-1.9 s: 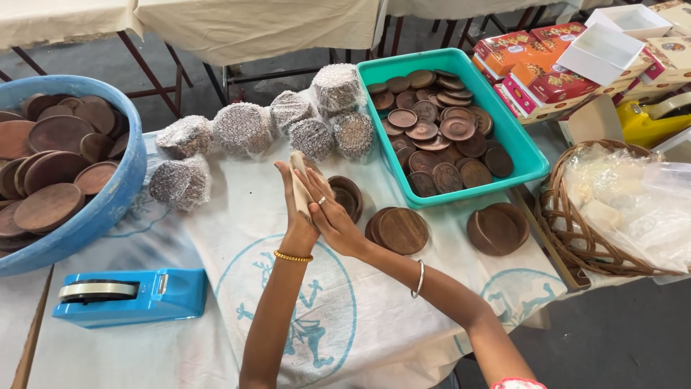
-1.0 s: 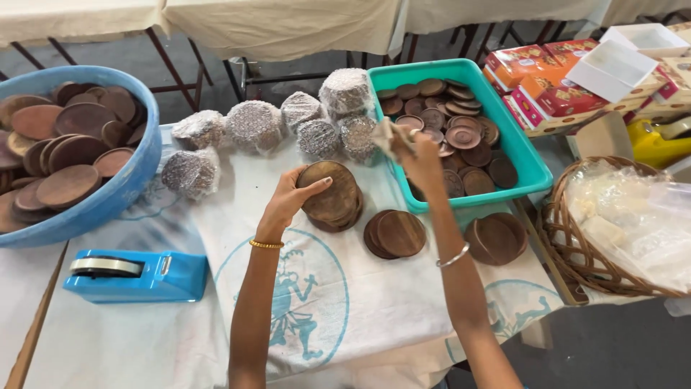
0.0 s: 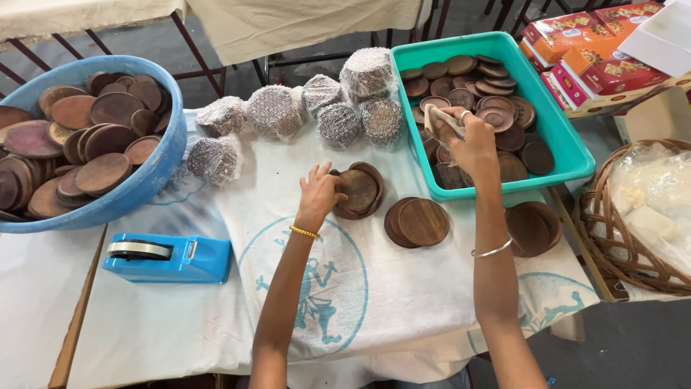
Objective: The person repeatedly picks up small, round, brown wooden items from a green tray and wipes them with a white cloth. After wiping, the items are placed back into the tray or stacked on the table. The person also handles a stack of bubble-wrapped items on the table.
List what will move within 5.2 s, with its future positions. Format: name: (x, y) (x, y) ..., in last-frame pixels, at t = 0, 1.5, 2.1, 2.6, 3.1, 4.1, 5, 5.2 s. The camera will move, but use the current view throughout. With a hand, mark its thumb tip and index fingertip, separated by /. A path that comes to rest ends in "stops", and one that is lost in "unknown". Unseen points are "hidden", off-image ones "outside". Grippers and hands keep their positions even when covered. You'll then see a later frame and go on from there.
beige wiping cloth: (439, 122) (338, 143) (325, 165) (345, 146) (350, 138) (354, 131) (347, 146) (345, 138)
brown wood-grain coaster: (424, 221) (344, 174) (340, 153) (342, 164) (341, 164) (347, 175) (328, 171) (334, 165)
left hand: (344, 199)/(342, 179) (331, 150)/(362, 149) (306, 143)/(331, 146) (315, 149)/(344, 142) (329, 154)/(341, 152) (336, 164)/(343, 161) (314, 160)/(325, 153) (316, 159)/(327, 150)
right hand: (437, 122)/(443, 110) (346, 158)/(337, 145) (335, 177)/(328, 147) (356, 168)/(346, 154) (355, 170)/(343, 140) (362, 165)/(339, 134) (350, 190)/(328, 143) (364, 172)/(337, 135)

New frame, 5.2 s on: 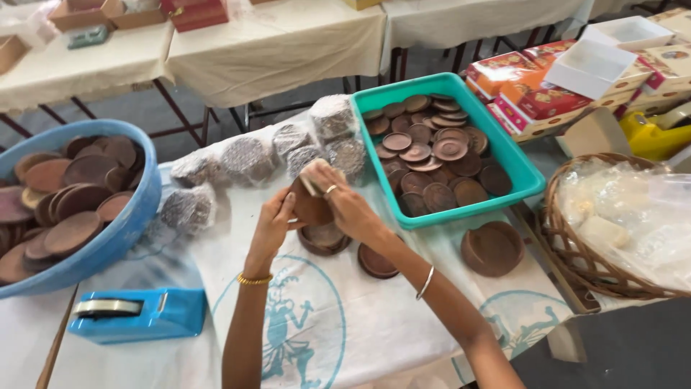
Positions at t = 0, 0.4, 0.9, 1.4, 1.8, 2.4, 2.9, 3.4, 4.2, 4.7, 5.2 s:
beige wiping cloth: (315, 175) (328, 175) (313, 177) (328, 181) (332, 179) (325, 187) (291, 220) (290, 218) (308, 187) (287, 221) (291, 209)
brown wood-grain coaster: (311, 201) (322, 195) (321, 204) (317, 196) (324, 195) (309, 182) (285, 199) (304, 200) (296, 198) (295, 195) (303, 197)
left hand: (292, 196)/(302, 188) (308, 194)/(318, 188) (310, 199)/(316, 189) (301, 197)/(305, 187) (307, 190)/(309, 185) (294, 188)/(295, 177) (263, 184)/(283, 171) (279, 184)/(311, 172) (272, 181)/(301, 167) (266, 182)/(300, 165) (273, 182)/(310, 172)
right hand: (336, 205)/(306, 174) (334, 191)/(317, 167) (320, 190)/(304, 170) (331, 179)/(321, 168) (337, 178)/(327, 165) (332, 181)/(327, 166) (309, 221)/(292, 201) (299, 228)/(285, 217) (321, 202)/(308, 178) (302, 225)/(284, 208) (309, 214)/(292, 194)

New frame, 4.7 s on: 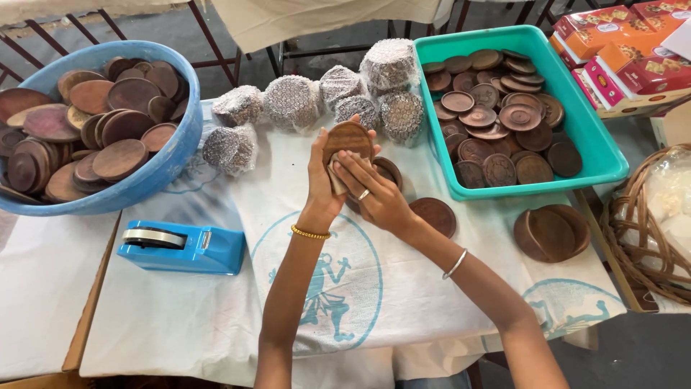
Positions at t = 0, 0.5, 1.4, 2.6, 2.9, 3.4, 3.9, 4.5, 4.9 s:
beige wiping cloth: (338, 177) (344, 165) (357, 146) (358, 145) (340, 175) (339, 172) (339, 171) (336, 175) (344, 161)
right hand: (352, 184)/(338, 163) (361, 172)/(349, 148) (369, 165)/(361, 129) (365, 172)/(359, 131) (355, 187)/(338, 157) (353, 184)/(343, 152) (352, 187)/(344, 153) (347, 188)/(337, 157) (353, 175)/(350, 146)

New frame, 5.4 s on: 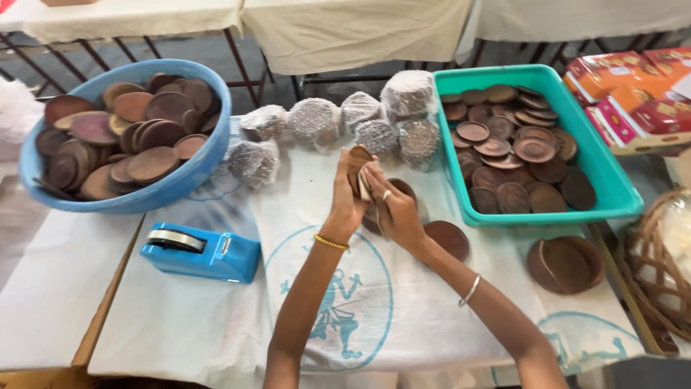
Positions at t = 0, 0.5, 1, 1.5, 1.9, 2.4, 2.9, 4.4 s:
beige wiping cloth: (366, 179) (365, 178) (377, 165) (363, 176) (363, 176) (381, 163) (374, 165) (358, 181)
brown wood-grain coaster: (361, 171) (350, 179) (361, 182) (367, 186) (348, 177) (354, 186) (352, 191) (347, 172)
left hand: (339, 152)/(364, 149) (338, 154)/(372, 151) (352, 154)/(380, 152) (355, 153)/(389, 154) (338, 152)/(363, 146) (355, 152)/(383, 148) (360, 150)/(394, 152) (338, 152)/(362, 142)
right hand: (377, 194)/(366, 169) (376, 190)/(366, 168) (391, 184)/(381, 150) (376, 191)/(363, 165) (374, 192)/(365, 162) (390, 176)/(383, 147) (386, 182)/(375, 153) (372, 202)/(361, 167)

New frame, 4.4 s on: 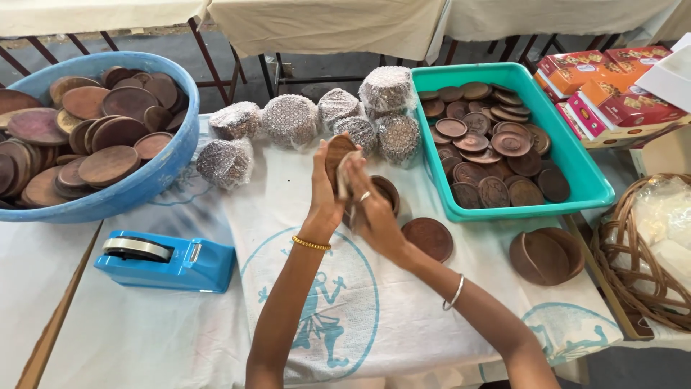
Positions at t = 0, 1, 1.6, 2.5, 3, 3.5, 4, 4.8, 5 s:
beige wiping cloth: (344, 178) (495, 117) (492, 112) (471, 117) (368, 147) (376, 148) (380, 148) (365, 172) (371, 164)
brown wood-grain coaster: (341, 162) (384, 189) (398, 201) stops
reddish-brown wooden coaster: (426, 240) (426, 240) (426, 240) (425, 199) (366, 173) (371, 170) (379, 172) (378, 158) (368, 163)
left hand: (323, 149)/(347, 139) (362, 175)/(354, 155) (369, 197)/(359, 171) (435, 217)/(422, 173) (341, 154)/(373, 147) (346, 151)/(375, 146) (366, 159)/(384, 159) (343, 148)/(380, 146) (343, 150)/(375, 149)
right hand: (358, 199)/(347, 163) (516, 111)/(522, 77) (516, 114)/(521, 79) (488, 122)/(488, 90) (377, 166)/(366, 140) (377, 169)/(381, 135) (387, 175)/(381, 143) (384, 182)/(377, 156) (380, 181)/(376, 151)

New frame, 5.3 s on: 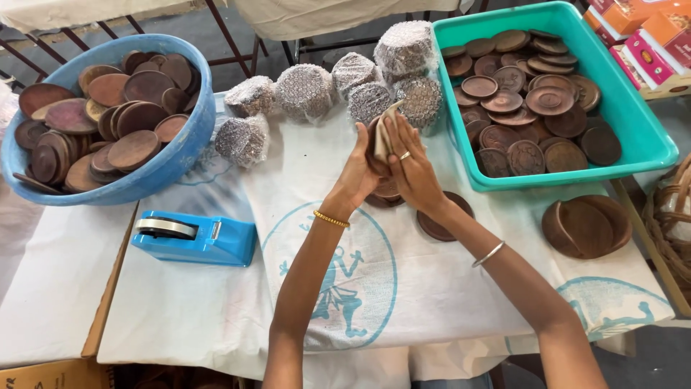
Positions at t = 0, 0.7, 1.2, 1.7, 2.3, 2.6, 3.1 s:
beige wiping cloth: (384, 133) (365, 153) (386, 147) (382, 159) (374, 165) (385, 162) (401, 119)
reddish-brown wooden coaster: (380, 145) (375, 134) (380, 134) (376, 131) (379, 139) (381, 139) (374, 137)
left hand: (356, 125)/(389, 127) (348, 123)/(383, 118) (362, 120)/(391, 110) (363, 126)/(379, 106) (374, 135)/(388, 115) (377, 133)/(386, 113) (372, 130)/(380, 122)
right hand: (393, 151)/(390, 119) (377, 170)/(368, 137) (390, 159)/(390, 122) (390, 166)/(399, 126) (388, 176)/(390, 134) (389, 180)/(399, 134) (402, 118)/(408, 102)

